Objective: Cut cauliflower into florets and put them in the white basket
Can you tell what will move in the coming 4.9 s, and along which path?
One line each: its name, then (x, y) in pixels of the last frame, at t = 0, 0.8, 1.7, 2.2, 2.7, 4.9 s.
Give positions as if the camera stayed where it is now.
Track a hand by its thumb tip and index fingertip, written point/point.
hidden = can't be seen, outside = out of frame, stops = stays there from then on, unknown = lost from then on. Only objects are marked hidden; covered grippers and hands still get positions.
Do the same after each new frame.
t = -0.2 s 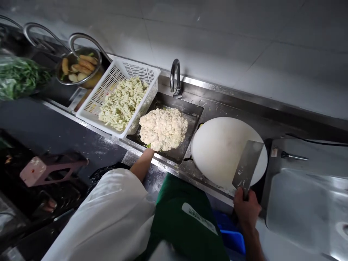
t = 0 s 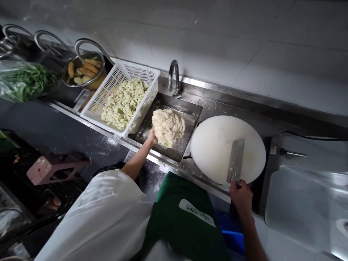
steel cleaver: (235, 162) (240, 155) (261, 165) (251, 164) (269, 164) (260, 139)
cauliflower head: (169, 127) (198, 128) (224, 144) (220, 145) (239, 141) hidden
left hand: (160, 123)/(161, 121) (193, 127)/(188, 114) (230, 144)/(226, 127) (215, 131)/(207, 132) (244, 132)/(233, 121) unknown
right hand: (233, 181)/(232, 183) (238, 173)/(235, 172) (254, 178)/(249, 177) (251, 185)/(246, 183) (268, 187)/(262, 185) (270, 169)/(267, 160)

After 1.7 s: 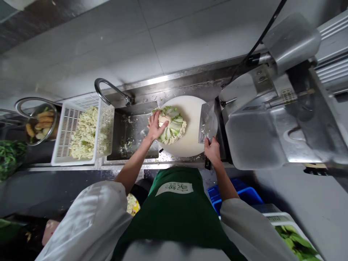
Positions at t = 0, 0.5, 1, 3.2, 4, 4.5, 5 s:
steel cleaver: (207, 125) (202, 128) (209, 121) (189, 106) (185, 104) (171, 118) (168, 122)
cauliflower head: (171, 125) (173, 126) (182, 116) hidden (185, 116) (179, 127) (179, 127)
left hand: (168, 123)/(162, 111) (156, 119)/(155, 122) (173, 107)/(167, 104) unknown
right hand: (206, 138)/(205, 139) (207, 145)/(206, 145) (215, 139)/(214, 140) (203, 125)/(203, 120) (202, 123)/(201, 119) (192, 129)/(189, 123) (189, 134)/(190, 128)

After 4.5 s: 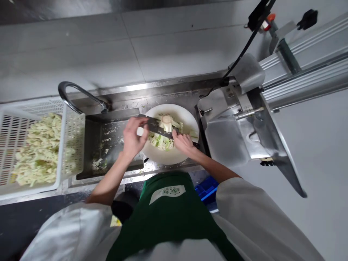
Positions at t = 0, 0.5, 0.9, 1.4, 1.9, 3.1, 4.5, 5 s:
steel cleaver: (158, 128) (155, 133) (155, 133) (151, 124) (135, 120) (123, 210) (191, 139) (189, 134)
cauliflower stem piece: hidden hidden hidden hidden (155, 122) outside hidden hidden
left hand: (153, 130)/(151, 122) (175, 135)/(172, 124) (173, 130)/(171, 125) (173, 132)/(170, 124) (160, 141)/(161, 116) outside unknown
right hand: (179, 139)/(176, 132) (176, 143)/(176, 137) (176, 148)/(176, 145) (173, 140)/(172, 137) (168, 132)/(166, 128) (146, 213)/(148, 205) (193, 151)/(197, 155) unknown

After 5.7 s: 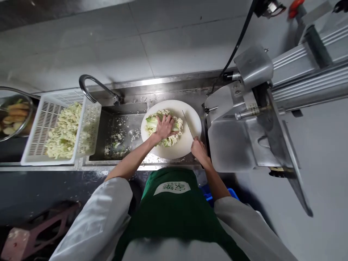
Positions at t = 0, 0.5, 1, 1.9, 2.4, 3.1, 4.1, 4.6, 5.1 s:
steel cleaver: (189, 125) (192, 125) (195, 109) (174, 107) (182, 108) (172, 115) (177, 105) (181, 110) (166, 97)
cauliflower head: (165, 128) (166, 127) (167, 127) (161, 127) (162, 128) (159, 128) (159, 126) (158, 129) (154, 126)
right hand: (196, 144)/(194, 141) (196, 140)/(195, 140) (192, 131)/(192, 130) (176, 125)/(176, 125) (180, 130)/(179, 131) (171, 134)/(170, 134) (179, 123)/(180, 126) (183, 128)/(183, 131) (172, 117)/(174, 120)

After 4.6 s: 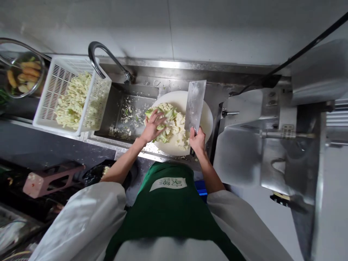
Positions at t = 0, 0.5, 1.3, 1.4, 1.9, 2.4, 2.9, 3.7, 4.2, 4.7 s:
steel cleaver: (195, 107) (182, 88) (171, 94) (171, 93) (165, 93) (168, 92) (173, 95) (174, 96) (174, 98) (190, 102)
cauliflower head: (164, 122) (161, 117) (161, 114) (161, 113) (158, 113) (157, 114) (158, 113) (157, 114) (157, 114) (153, 114)
left hand: (167, 127)/(167, 120) (166, 117)/(162, 111) (161, 113)/(160, 110) (160, 113)/(160, 111) (164, 114)/(160, 109) (168, 112)/(159, 105) (168, 114)/(159, 106) (169, 115)/(160, 107) (165, 120)/(158, 106) (169, 111)/(164, 104)
right hand: (192, 128)/(192, 130) (183, 113)/(185, 116) (177, 115)/(179, 118) (176, 115)/(177, 117) (171, 113)/(173, 115) (175, 109)/(177, 111) (174, 115)/(174, 118) (173, 115)/(173, 117) (178, 116)/(180, 117) (189, 121)/(189, 123)

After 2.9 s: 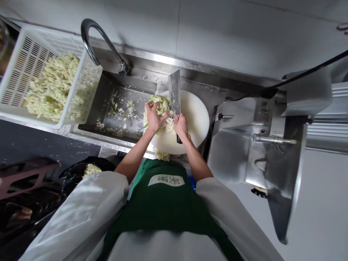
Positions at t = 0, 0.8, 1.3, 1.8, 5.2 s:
steel cleaver: (175, 94) (177, 95) (176, 97) (192, 103) (168, 85)
cauliflower head: (159, 111) (158, 112) (157, 112) (152, 111) (157, 122)
left hand: (170, 113)/(161, 104) (170, 113)/(162, 104) (166, 119)/(159, 103) (171, 110)/(166, 102) (96, 141)/(98, 139)
right hand: (175, 114)/(174, 117) (174, 115)/(173, 116) (179, 115)/(180, 116) (190, 122)/(188, 123) (171, 106)/(176, 110)

